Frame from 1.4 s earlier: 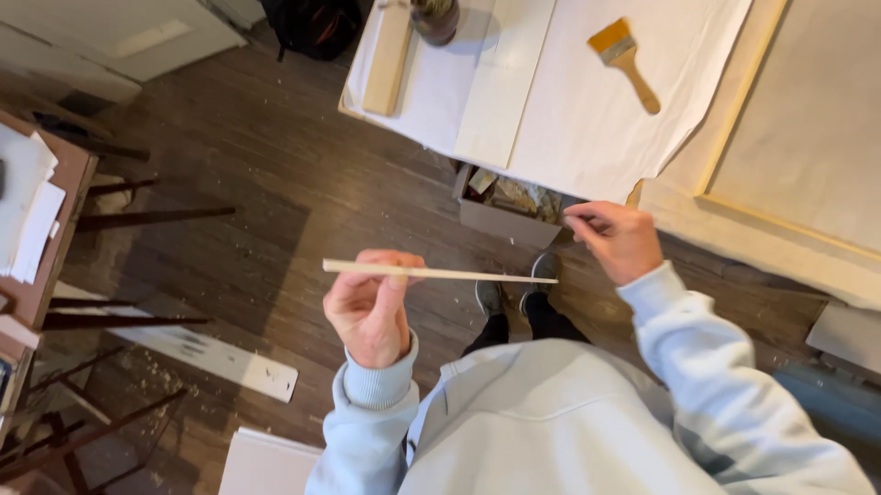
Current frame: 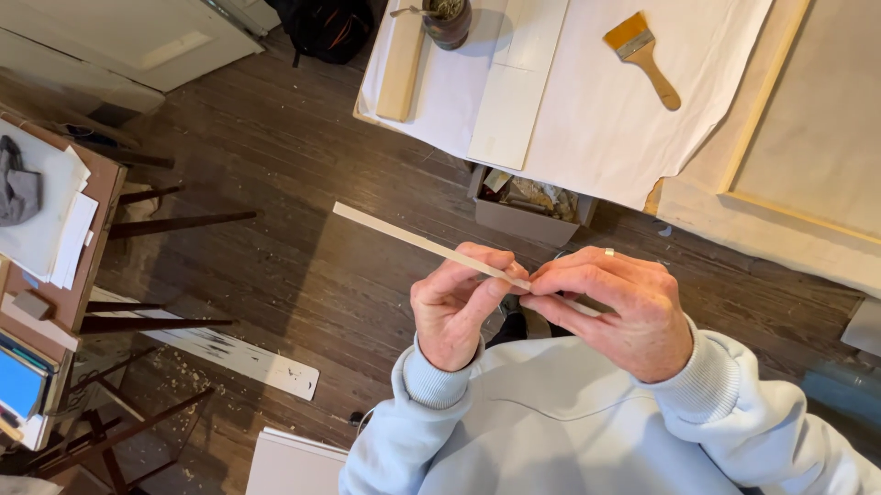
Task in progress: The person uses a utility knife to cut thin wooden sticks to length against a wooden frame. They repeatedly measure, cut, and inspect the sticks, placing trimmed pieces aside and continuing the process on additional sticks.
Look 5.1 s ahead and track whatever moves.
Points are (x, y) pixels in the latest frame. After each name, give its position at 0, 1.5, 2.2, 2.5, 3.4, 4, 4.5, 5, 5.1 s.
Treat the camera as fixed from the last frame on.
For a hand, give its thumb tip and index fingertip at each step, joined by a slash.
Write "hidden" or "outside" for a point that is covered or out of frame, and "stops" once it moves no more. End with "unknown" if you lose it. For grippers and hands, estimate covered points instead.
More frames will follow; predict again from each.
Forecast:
thin wooden stick: (438, 249) (359, 319) (376, 281) (367, 272) (312, 254) (324, 230) (303, 317) (332, 269) (325, 261)
left hand: (503, 280)/(507, 258) (380, 323)/(378, 308) (381, 287)/(379, 271) (442, 294)/(443, 278) (497, 312)/(505, 280) (491, 301)/(495, 269) (415, 336)/(413, 313) (442, 306)/(440, 278) (435, 300)/(433, 270)
right hand: (532, 285)/(535, 291) (563, 238)/(564, 231) (542, 323)/(539, 308) (549, 318)/(544, 316) (538, 315)/(535, 326) (534, 305)/(529, 313) (554, 235)/(559, 224) (548, 352)/(547, 322) (550, 338)/(546, 332)

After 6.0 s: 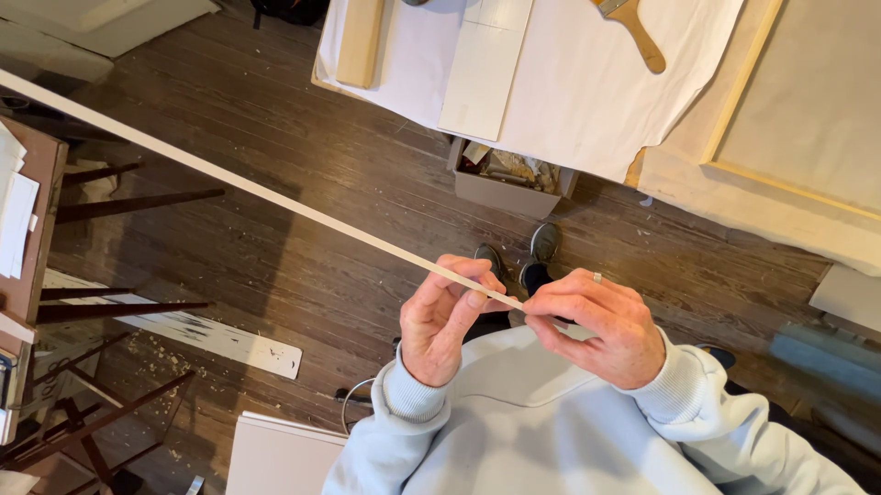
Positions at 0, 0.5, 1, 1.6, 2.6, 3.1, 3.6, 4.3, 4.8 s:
thin wooden stick: (268, 195) (266, 185) (256, 201) (263, 282) (803, 264) outside outside outside outside
left hand: (476, 291)/(487, 260) (476, 288)/(487, 254) (459, 288)/(466, 255) (387, 302)/(385, 279) (669, 252)/(693, 234) outside outside outside outside
right hand: (531, 310)/(529, 313) (529, 308)/(528, 312) (510, 303)/(509, 305) (549, 198)/(557, 188) outside outside outside outside outside

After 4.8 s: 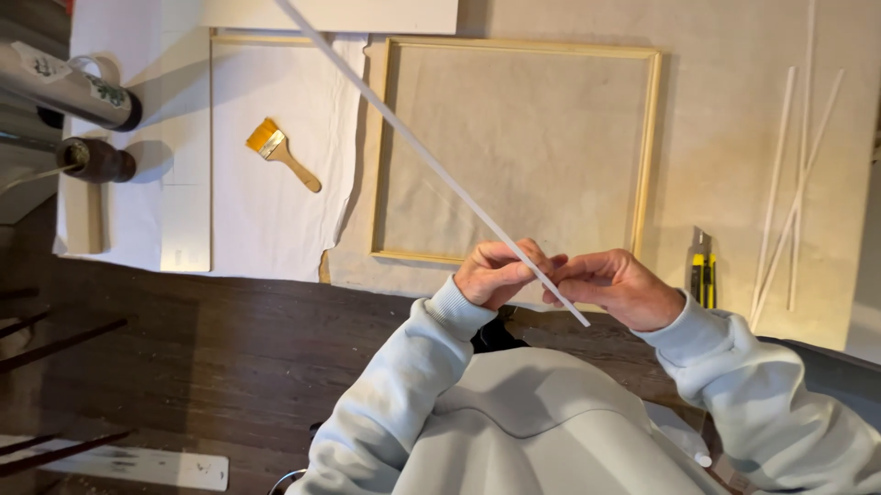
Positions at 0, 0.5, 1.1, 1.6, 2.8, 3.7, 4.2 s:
thin wooden stick: (438, 168) (517, 208) (510, 259) (509, 265) (512, 275) stops
left hand: (529, 266)/(537, 264) (475, 288)/(480, 270) (422, 286)/(411, 243) (415, 281)/(410, 245) (410, 256)/(411, 253) stops
right hand: (564, 287)/(554, 281) (654, 266)/(644, 251) (628, 272)/(620, 264) (614, 272)/(608, 265) (619, 276)/(610, 272) (638, 297)/(638, 291) (570, 287)/(568, 277)

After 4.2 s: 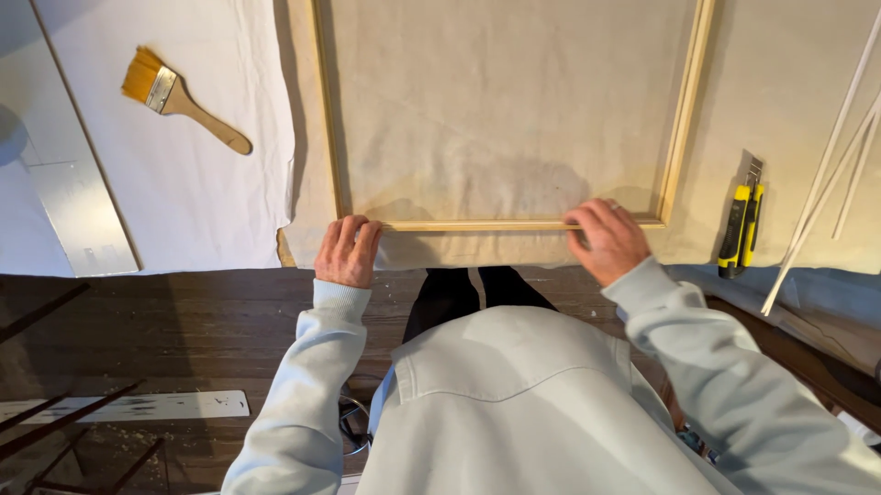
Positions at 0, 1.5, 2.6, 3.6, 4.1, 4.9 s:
thin wooden stick: (498, 223) (471, 231) (514, 233) outside stops
rectangular wooden frame: (509, 76) (509, 76) (509, 76) (509, 76) (481, 128) (504, 46)
left hand: (379, 226)/(377, 228) (375, 241)/(338, 213) (381, 234)/(368, 232) (488, 276)/(481, 259) (508, 280)/(492, 265) (365, 167)/(291, 132)
right hand: (570, 228)/(568, 218) (385, 249)/(362, 227) (643, 228)/(649, 230) outside outside outside

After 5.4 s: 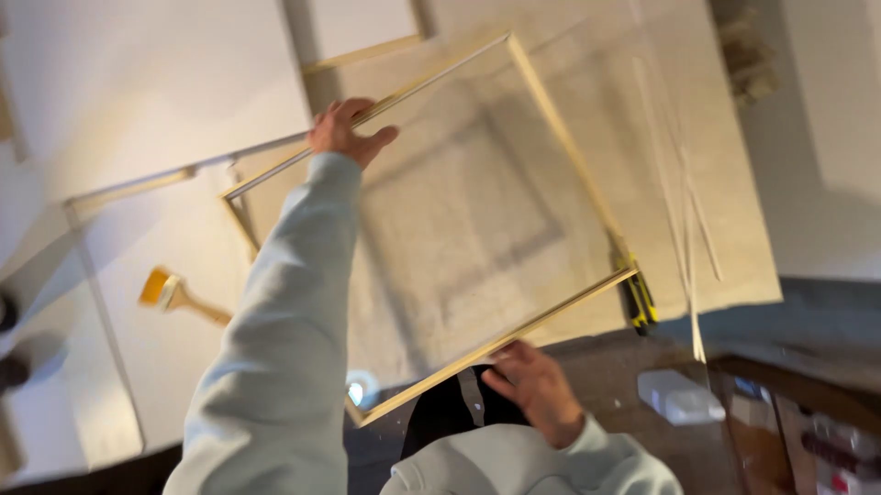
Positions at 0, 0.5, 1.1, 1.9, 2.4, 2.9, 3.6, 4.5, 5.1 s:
thin wooden stick: (670, 206) (670, 206) (670, 206) (670, 206) (706, 206) (697, 193) (596, 233) (472, 348) (464, 331)
rectangular wooden frame: (434, 227) (439, 249) (436, 247) (423, 231) stops
left hand: (394, 133)/(373, 108) (418, 162)/(409, 140) (417, 170)/(411, 147) (405, 289)/(387, 260) (403, 366)/(393, 341) (408, 374)/(400, 350) (454, 354)/(449, 321) (409, 356)/(414, 346) (401, 373)/(394, 361)
right hand: (508, 364)/(496, 343) (483, 368)/(468, 359) (474, 361)/(459, 362) (688, 323)/(715, 312) (725, 314)/(734, 302) (712, 288)/(719, 285) (693, 329)/(686, 326) (631, 326)/(621, 314) (564, 307)/(553, 298)

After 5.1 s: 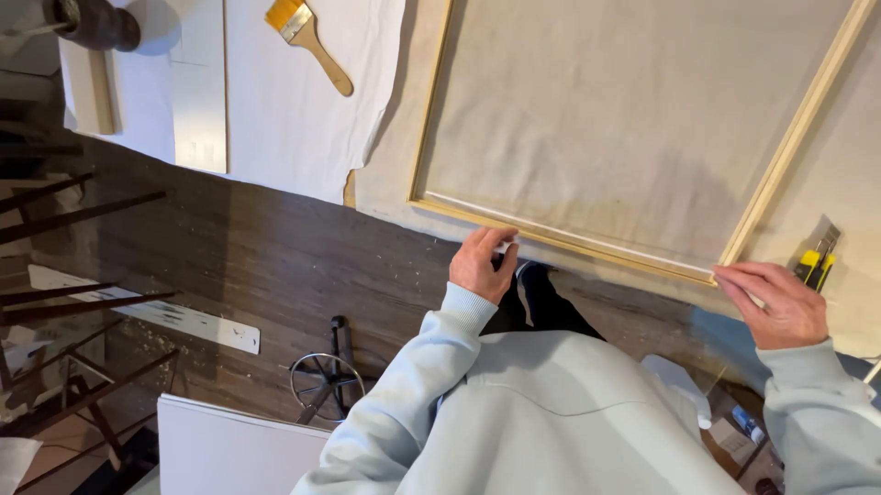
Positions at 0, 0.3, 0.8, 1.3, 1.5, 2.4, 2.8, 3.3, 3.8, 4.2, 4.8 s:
thin wooden stick: (606, 246) (617, 252) (617, 256) (617, 260) (614, 257) (606, 254) (593, 249) (613, 247) (598, 248) (599, 252) (607, 252)
yellow and black utility knife: (815, 264) (815, 264) (815, 264) (815, 264) (815, 264) (815, 264) (815, 264) (827, 285) outside (871, 428) (722, 357)
left hand: (511, 249)/(513, 234) (460, 235)/(464, 208) (422, 207)/(425, 201) (419, 204)/(420, 200) (417, 204)/(416, 202) (687, 282)/(691, 283) (678, 281)/(693, 276) (687, 275)/(706, 271) (674, 278)/(696, 276) (684, 278)/(696, 279) (690, 273)/(703, 282)
right hand: (724, 282)/(721, 267) (719, 281)/(715, 265) (706, 286)/(705, 271) (728, 305)/(730, 291) (731, 301)/(733, 294) (724, 296)/(722, 292) (815, 305)/(826, 292) (801, 326)/(850, 309) outside (854, 426)/outside (707, 353)/(725, 337)

